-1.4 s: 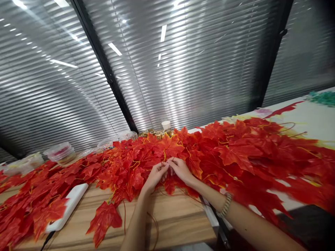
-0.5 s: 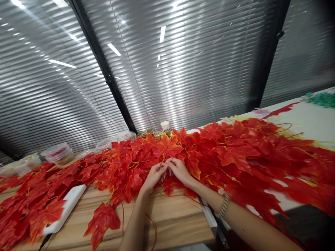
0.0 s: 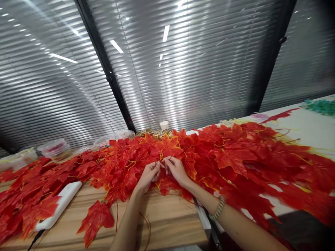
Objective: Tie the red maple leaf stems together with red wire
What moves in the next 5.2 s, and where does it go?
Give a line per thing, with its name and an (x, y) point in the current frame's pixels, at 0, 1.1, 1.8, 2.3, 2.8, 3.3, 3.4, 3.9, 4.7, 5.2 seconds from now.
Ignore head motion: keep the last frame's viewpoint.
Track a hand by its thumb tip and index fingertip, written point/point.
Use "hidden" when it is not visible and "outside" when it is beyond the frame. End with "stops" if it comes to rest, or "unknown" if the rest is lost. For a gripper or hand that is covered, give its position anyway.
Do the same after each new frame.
right hand: (165, 159)/(163, 164) (163, 160)/(161, 158) (161, 162)/(159, 160) (160, 163)/(158, 161) (160, 162)/(158, 162) (164, 159)/(162, 160) (164, 159)/(161, 159) (164, 161)/(160, 157) (165, 163)/(162, 163) (164, 165)/(160, 163)

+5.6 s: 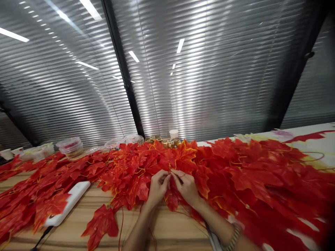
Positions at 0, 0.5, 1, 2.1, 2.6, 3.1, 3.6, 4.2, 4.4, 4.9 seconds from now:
thin red wire: (171, 174) (171, 173) (169, 173) (169, 175) (167, 174) (169, 171) (170, 170) (171, 168) (161, 177) (169, 174)
left hand: (170, 176)/(171, 178) (172, 175)/(173, 177) (169, 172)/(169, 174) (167, 173)/(167, 177) (165, 171)/(165, 177) (165, 169)/(166, 172) (168, 170)/(171, 178) (167, 172)/(168, 170) (158, 166)/(157, 164) (157, 165)/(161, 160)
right hand: (174, 175)/(170, 171) (174, 175)/(170, 171) (172, 177)/(167, 173) (171, 178)/(165, 174) (170, 179)/(163, 175) (174, 173)/(169, 169) (174, 171)/(170, 170) (176, 167)/(172, 167) (166, 183)/(167, 191) (171, 175)/(168, 176)

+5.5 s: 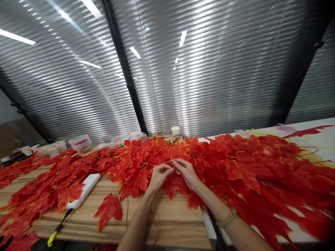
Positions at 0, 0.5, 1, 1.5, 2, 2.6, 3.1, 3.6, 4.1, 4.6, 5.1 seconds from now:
thin red wire: (172, 165) (168, 166) (173, 165) (172, 163) (170, 169) (168, 172) (166, 171) (169, 167) (174, 162) (173, 164) (172, 166)
red maple leaf: hidden hidden hidden hidden hidden (138, 149) (129, 126) (143, 146) (156, 156) (166, 179) (166, 187)
left hand: (174, 171)/(174, 170) (167, 165)/(168, 167) (172, 169)/(172, 175) (170, 166)/(172, 160) (142, 163)/(146, 162) (135, 146)/(136, 147) (137, 137)/(138, 142) (136, 129)/(133, 135) (148, 146)/(147, 151) (160, 172)/(161, 171) (160, 186)/(160, 185)
right hand: (175, 163)/(173, 162) (171, 167)/(167, 165) (177, 162)/(174, 160) (175, 166)/(172, 160) (172, 168)/(171, 167) (169, 171)/(168, 170) (168, 171)/(166, 171) (171, 168)/(169, 167) (176, 164)/(174, 161) (174, 165)/(173, 163) (173, 167)/(172, 165)

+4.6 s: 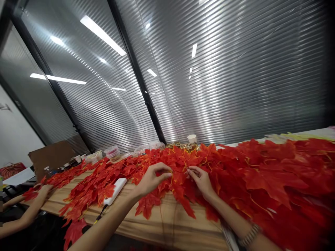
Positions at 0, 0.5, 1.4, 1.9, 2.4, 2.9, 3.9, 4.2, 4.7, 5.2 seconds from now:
red maple leaf: (178, 180) (178, 188) (166, 172) stops
red maple leaf with yellow edges: hidden hidden hidden (151, 152) (136, 142) (186, 160) (191, 181) (191, 182) (192, 183) (193, 184)
left hand: (172, 174)/(173, 173) (173, 187)/(173, 186) (143, 161)/(148, 159) (150, 156)/(151, 157) (138, 136)/(137, 141) (188, 167)/(191, 166) (190, 170)/(190, 166) (190, 171)/(190, 167) (191, 172)/(191, 167) (192, 173)/(192, 167)

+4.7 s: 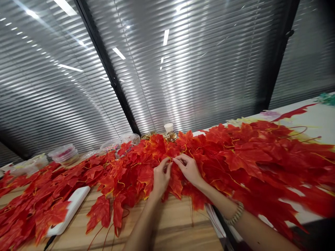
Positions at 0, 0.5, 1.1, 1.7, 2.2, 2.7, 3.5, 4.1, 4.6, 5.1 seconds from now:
red maple leaf with yellow edges: (174, 177) (175, 178) (169, 173) (166, 174) stops
left hand: (172, 165)/(172, 159) (174, 166)/(173, 159) (165, 159)/(162, 154) (160, 157)/(158, 153) (162, 158)/(161, 154) (164, 160)/(163, 156) (162, 159)/(161, 154) (163, 160)/(160, 155) (163, 160)/(159, 154) (160, 161)/(159, 156)

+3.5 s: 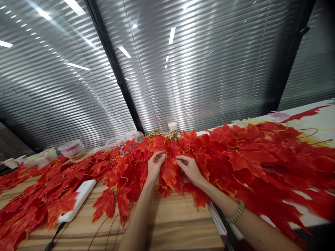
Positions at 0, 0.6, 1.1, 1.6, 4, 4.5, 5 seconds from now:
left hand: (166, 156)/(164, 152) (166, 157)/(163, 152) (166, 157)/(163, 152) (163, 158)/(163, 153) outside unknown
right hand: (177, 161)/(174, 159) (177, 161)/(174, 159) (177, 161)/(174, 158) (176, 161)/(172, 160) (176, 165)/(172, 164) (176, 166)/(171, 165) (176, 168)/(172, 168)

